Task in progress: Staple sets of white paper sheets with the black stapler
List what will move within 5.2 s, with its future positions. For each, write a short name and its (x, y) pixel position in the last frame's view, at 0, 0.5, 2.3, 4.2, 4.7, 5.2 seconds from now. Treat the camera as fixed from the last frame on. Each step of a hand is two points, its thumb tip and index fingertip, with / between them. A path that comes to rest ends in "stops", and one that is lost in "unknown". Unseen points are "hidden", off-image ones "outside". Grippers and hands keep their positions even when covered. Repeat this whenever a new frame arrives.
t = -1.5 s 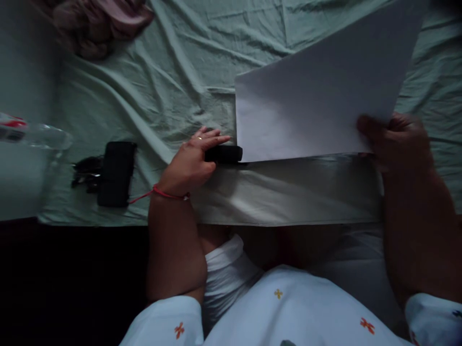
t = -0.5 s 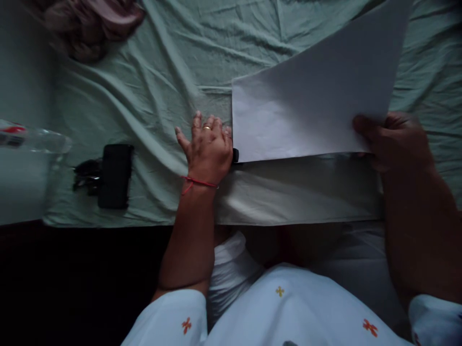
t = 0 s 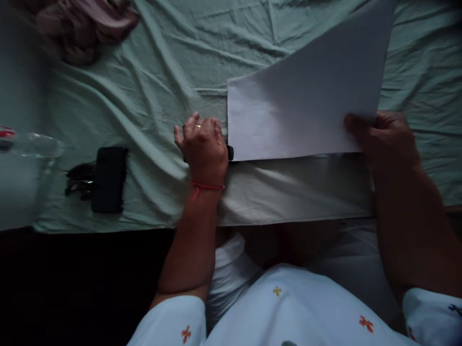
black stapler: (209, 154) (192, 157) (176, 152) stops
stack of white paper sheets: (307, 104) (315, 101) (346, 74) (305, 82) (311, 100) (302, 95)
left hand: (220, 123)/(226, 121) (227, 138)/(225, 129) (254, 129)/(240, 145) (241, 148)/(223, 134) (238, 148)/(227, 137) (236, 136)/(225, 122)

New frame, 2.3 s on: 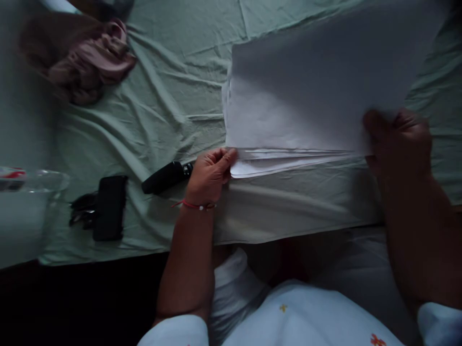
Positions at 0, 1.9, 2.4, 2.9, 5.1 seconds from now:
stack of white paper sheets: (321, 91) (284, 101) (294, 115) (284, 112) (271, 108)
left hand: (242, 148)/(230, 164) (231, 168)/(213, 156) (230, 167)/(218, 158) (225, 157)/(215, 144) (222, 149)/(226, 147)

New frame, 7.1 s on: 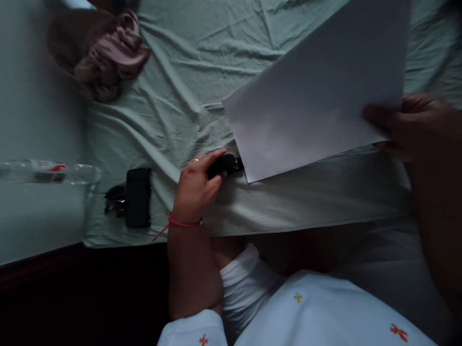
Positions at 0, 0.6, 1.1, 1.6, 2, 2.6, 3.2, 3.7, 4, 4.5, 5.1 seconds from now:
black stapler: (220, 166) (221, 166) (219, 170) (219, 169) (220, 170) (219, 168) (192, 171) (184, 171) stops
stack of white paper sheets: (318, 104) (314, 104) (312, 105) (314, 106) (313, 105) (313, 101) (324, 88) (316, 88) (306, 108) (318, 97) (326, 83)
left hand: (223, 174)/(231, 153) (225, 173)/(231, 149) (230, 175)/(233, 152) (227, 141)/(227, 133) (228, 145)/(227, 133) (226, 142)/(221, 136) (215, 158)/(217, 146) unknown
right hand: (357, 103)/(364, 115) (349, 108)/(362, 119) (350, 114)/(355, 120) (346, 112)/(355, 118) (348, 114)/(352, 119) (347, 108)/(354, 114) (357, 100)/(367, 106) (373, 99)/(380, 105) (372, 102)/(368, 107) (382, 100)/(380, 103) (392, 92)/(398, 100)

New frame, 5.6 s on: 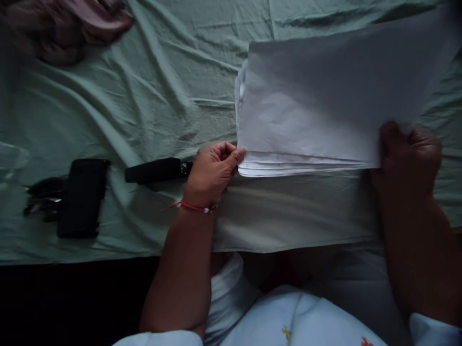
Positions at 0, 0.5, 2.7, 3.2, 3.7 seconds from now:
stack of white paper sheets: (328, 104) (331, 102) (301, 105) (300, 121) (308, 125)
left hand: (252, 146)/(240, 160) (249, 141)/(238, 161) (225, 136)/(207, 134) (240, 163)/(228, 149) (238, 168)/(229, 147)
right hand: (380, 124)/(382, 127) (381, 125)/(386, 128) (355, 149)/(377, 142) (344, 155)/(357, 151) (341, 156)/(351, 150)

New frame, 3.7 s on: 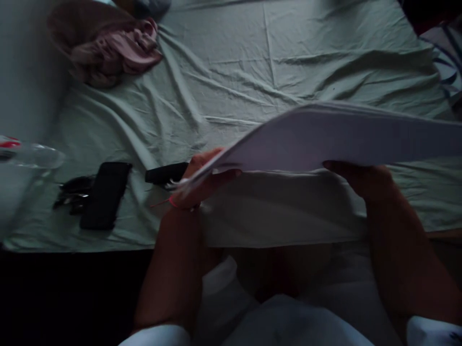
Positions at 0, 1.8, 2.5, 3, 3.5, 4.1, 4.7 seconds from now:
black stapler: (170, 174) (170, 174) (170, 174) (184, 175) (210, 179) (210, 181) (207, 182)
stack of white paper sheets: (296, 139) (295, 129) (306, 134) (305, 136) (303, 137) (301, 141) (297, 140)
left hand: (238, 172)/(232, 156) (241, 156)/(239, 151) (184, 152)/(183, 143) (192, 179)/(195, 163) (215, 185)/(223, 165) (216, 185)/(225, 166) (213, 181)/(221, 159)

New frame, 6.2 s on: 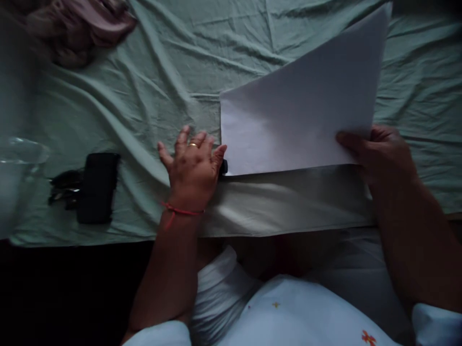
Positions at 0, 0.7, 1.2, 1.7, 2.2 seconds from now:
black stapler: (202, 168) (166, 160) (161, 156) stops
stack of white paper sheets: (303, 113) (315, 106) (305, 95) (319, 92) (320, 82)
left hand: (225, 147)/(224, 141) (196, 146)/(191, 129) (235, 139)/(227, 135) (241, 136)/(235, 141) (238, 132)/(232, 144)
right hand: (335, 138)/(341, 136) (346, 132)/(352, 127) (351, 128)/(357, 125) (364, 122)/(372, 116) (369, 119)/(376, 114)

